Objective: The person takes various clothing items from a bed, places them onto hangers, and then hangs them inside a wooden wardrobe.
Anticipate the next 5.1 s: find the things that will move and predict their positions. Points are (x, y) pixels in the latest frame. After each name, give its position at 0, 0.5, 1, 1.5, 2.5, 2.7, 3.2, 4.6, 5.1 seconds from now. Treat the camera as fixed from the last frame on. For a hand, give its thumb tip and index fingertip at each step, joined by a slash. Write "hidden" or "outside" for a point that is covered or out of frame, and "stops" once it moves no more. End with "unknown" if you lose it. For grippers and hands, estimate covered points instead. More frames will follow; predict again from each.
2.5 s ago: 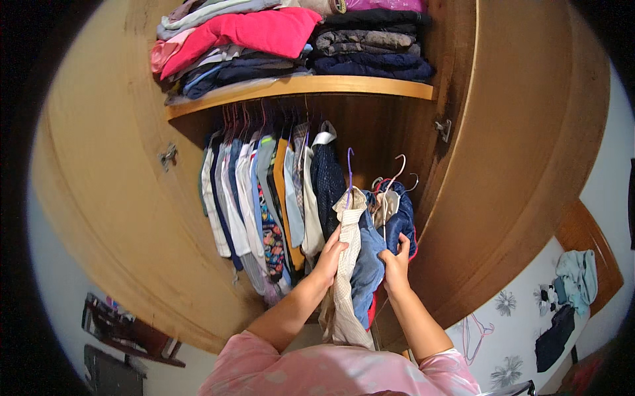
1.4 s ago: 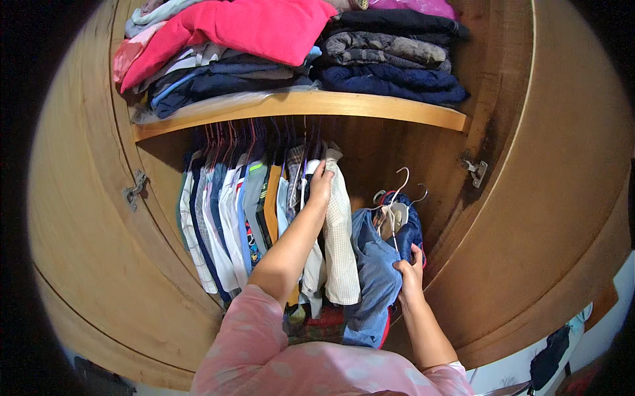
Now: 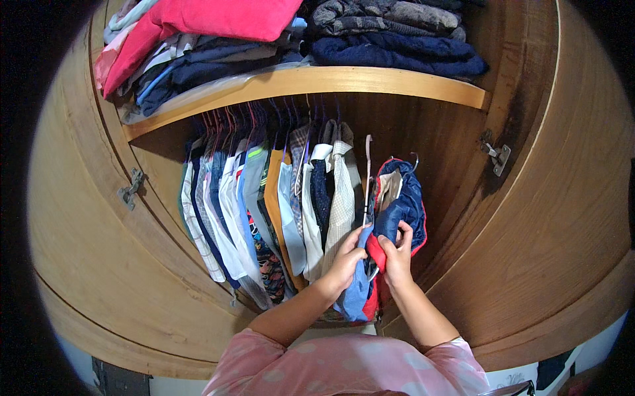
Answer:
light blue denim shirt on hanger: (357, 282) (352, 232) (338, 232) (356, 250) stops
red and navy hooded jacket: (395, 223) (397, 213) (390, 203) (369, 194) (382, 202) (382, 202) (382, 202) hidden hidden
left hand: (365, 255)/(370, 226) (360, 175)/(367, 160) (346, 178)/(337, 159) (342, 206)/(330, 179) (373, 244)/(374, 225) (414, 288)/(420, 282) (448, 372)/(450, 373) (454, 311)/(454, 300) (454, 292)/(455, 281)
right hand: (382, 237)/(396, 223) (401, 213)/(414, 199) (386, 183)/(397, 167) (367, 142)/(380, 132) (380, 239)/(398, 213) (413, 297)/(429, 276) (445, 380)/(457, 366) (479, 368)/(481, 364) (466, 368)/(462, 368)

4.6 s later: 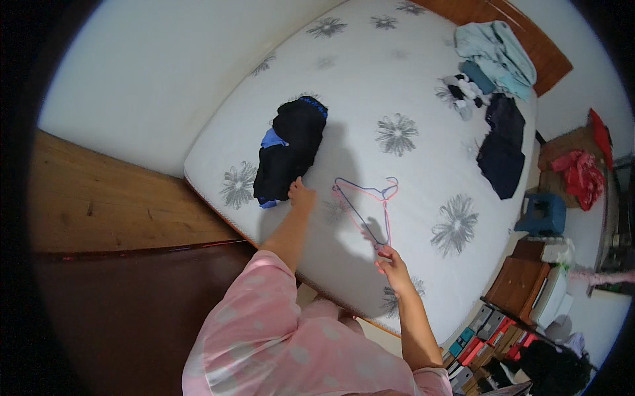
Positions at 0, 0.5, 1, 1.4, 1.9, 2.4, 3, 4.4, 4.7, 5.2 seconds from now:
black top with blue crosses: (293, 148) (296, 142) (345, 190) (361, 201) (400, 264) (489, 286) (461, 297) (464, 289) stops
blue shirt with beige collar: (272, 141) (272, 141) (272, 141) (339, 210) (398, 249) (434, 272) (362, 237) (396, 278) (393, 274) (401, 300)
left hand: (311, 191)/(301, 179) (299, 167)/(293, 152) (361, 238)/(362, 230) (353, 220)/(340, 203) (357, 217)/(360, 223) (410, 239)/(413, 244) (404, 258)/(406, 258) (422, 275)/(425, 263) (422, 275)/(421, 258) (420, 302)/(424, 290)
right hand: (380, 263)/(384, 249) (368, 260)/(369, 256) (364, 224)/(369, 224) (380, 238)/(379, 230) (451, 268)/(441, 261) (518, 302)/(513, 296) (474, 284)/(474, 277) (471, 278)/(473, 275) (432, 292)/(436, 280) (435, 304)/(432, 299)

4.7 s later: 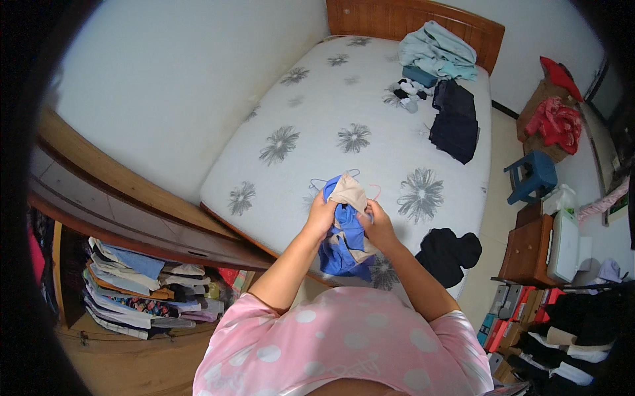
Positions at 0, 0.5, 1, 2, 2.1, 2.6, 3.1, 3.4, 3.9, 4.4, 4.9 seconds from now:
blue shirt with beige collar: (346, 226) (355, 246) (334, 229) (336, 238) (335, 235) (333, 233) (331, 219) (322, 215) (319, 218) (320, 204) (334, 231)
pink hanger: (375, 192) (375, 192) (375, 192) (366, 212) (366, 212) (358, 202) (379, 167) (370, 184) (351, 207) (383, 199) (378, 210)
left hand: (339, 192)/(340, 185) (351, 221)/(349, 208) (276, 198)/(274, 192) (303, 209)/(308, 212) (304, 209)/(309, 212) (304, 207)/(309, 209) (293, 181)/(300, 182) (283, 175)/(290, 177) (287, 175)/(291, 177) (341, 245)/(350, 237) (313, 194)/(307, 184)
right hand: (362, 214)/(365, 204) (358, 215)/(358, 214) (379, 210)/(378, 199) (383, 229)/(388, 227) (383, 230)/(389, 225) (376, 211)/(377, 211) (379, 186)/(382, 189) (393, 189)/(387, 192) (374, 214)/(367, 214) (366, 201)/(360, 203) (367, 213)/(364, 208)

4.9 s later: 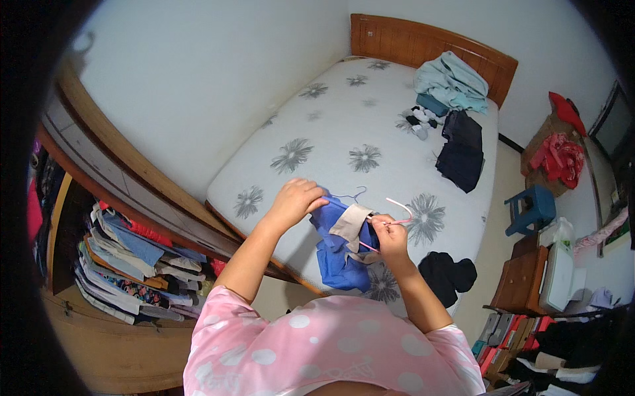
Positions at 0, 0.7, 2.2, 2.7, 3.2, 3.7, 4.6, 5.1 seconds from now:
blue shirt with beige collar: (342, 241) (342, 235) (338, 229) (333, 228) (342, 240) (349, 235) (367, 228) (391, 253)
pink hanger: (385, 226) (347, 202) (315, 186) (305, 188) (334, 204) (368, 189) (381, 182) (427, 224)
left hand: (329, 202)/(324, 192) (330, 192)/(328, 190) (296, 186)/(292, 183) (284, 190)/(284, 187) (312, 209)/(314, 203) (290, 194)/(285, 193) (336, 234)/(338, 227) (366, 268)/(368, 270)
right hand: (376, 226)/(373, 222) (418, 196)/(411, 190) (410, 218)/(402, 198) (389, 215)/(392, 195) (371, 215)/(376, 210) (401, 204)/(403, 200) (427, 216)/(431, 224) (448, 255)/(444, 258)

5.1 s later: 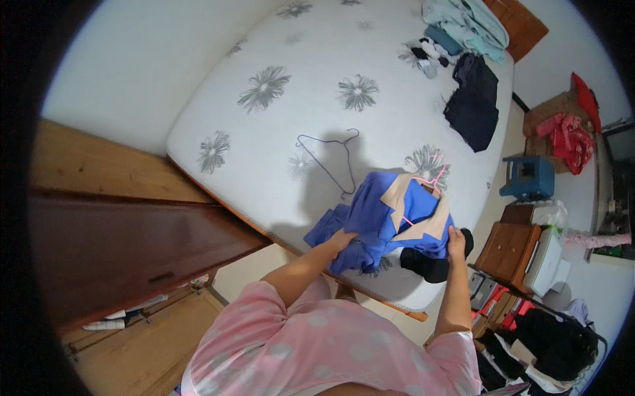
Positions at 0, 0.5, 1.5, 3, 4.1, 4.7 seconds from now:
black top with blue crosses: (430, 262) (430, 262) (430, 262) (430, 262) (442, 276) (389, 303)
pink hanger: (429, 185) (413, 179) (413, 172) stops
purple hanger: (332, 156) (332, 156) (314, 148) (442, 281) (451, 311) (437, 305)
left hand: (358, 236)/(358, 235) (340, 231)/(340, 224) (297, 185)/(299, 188) (436, 294)/(438, 288) (426, 286)/(431, 279) (386, 287)/(382, 289)
right hand: (450, 226)/(444, 228) (426, 209)/(433, 211) (331, 164)/(331, 160) (455, 288)/(450, 290) (459, 325)/(458, 316) (449, 311)/(452, 297)

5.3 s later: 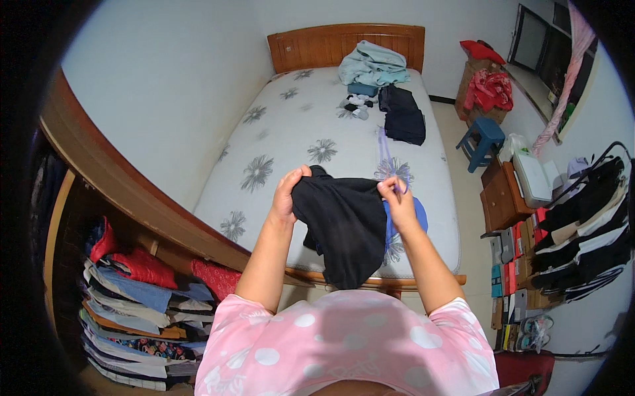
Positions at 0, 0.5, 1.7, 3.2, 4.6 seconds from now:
black top with blue crosses: (342, 226) (372, 191) (343, 161) (380, 221) (367, 215)
purple hanger: (389, 178) (420, 171) (409, 226) (393, 186) (416, 168)
left hand: (302, 171)/(306, 185) (331, 193)/(318, 171) (304, 127)/(318, 123) (380, 192)/(372, 179) (333, 178)/(343, 178)
right hand: (378, 188)/(382, 191) (419, 136)/(420, 140) (399, 210)/(398, 215) (387, 194)/(388, 190) (427, 171)/(423, 163)

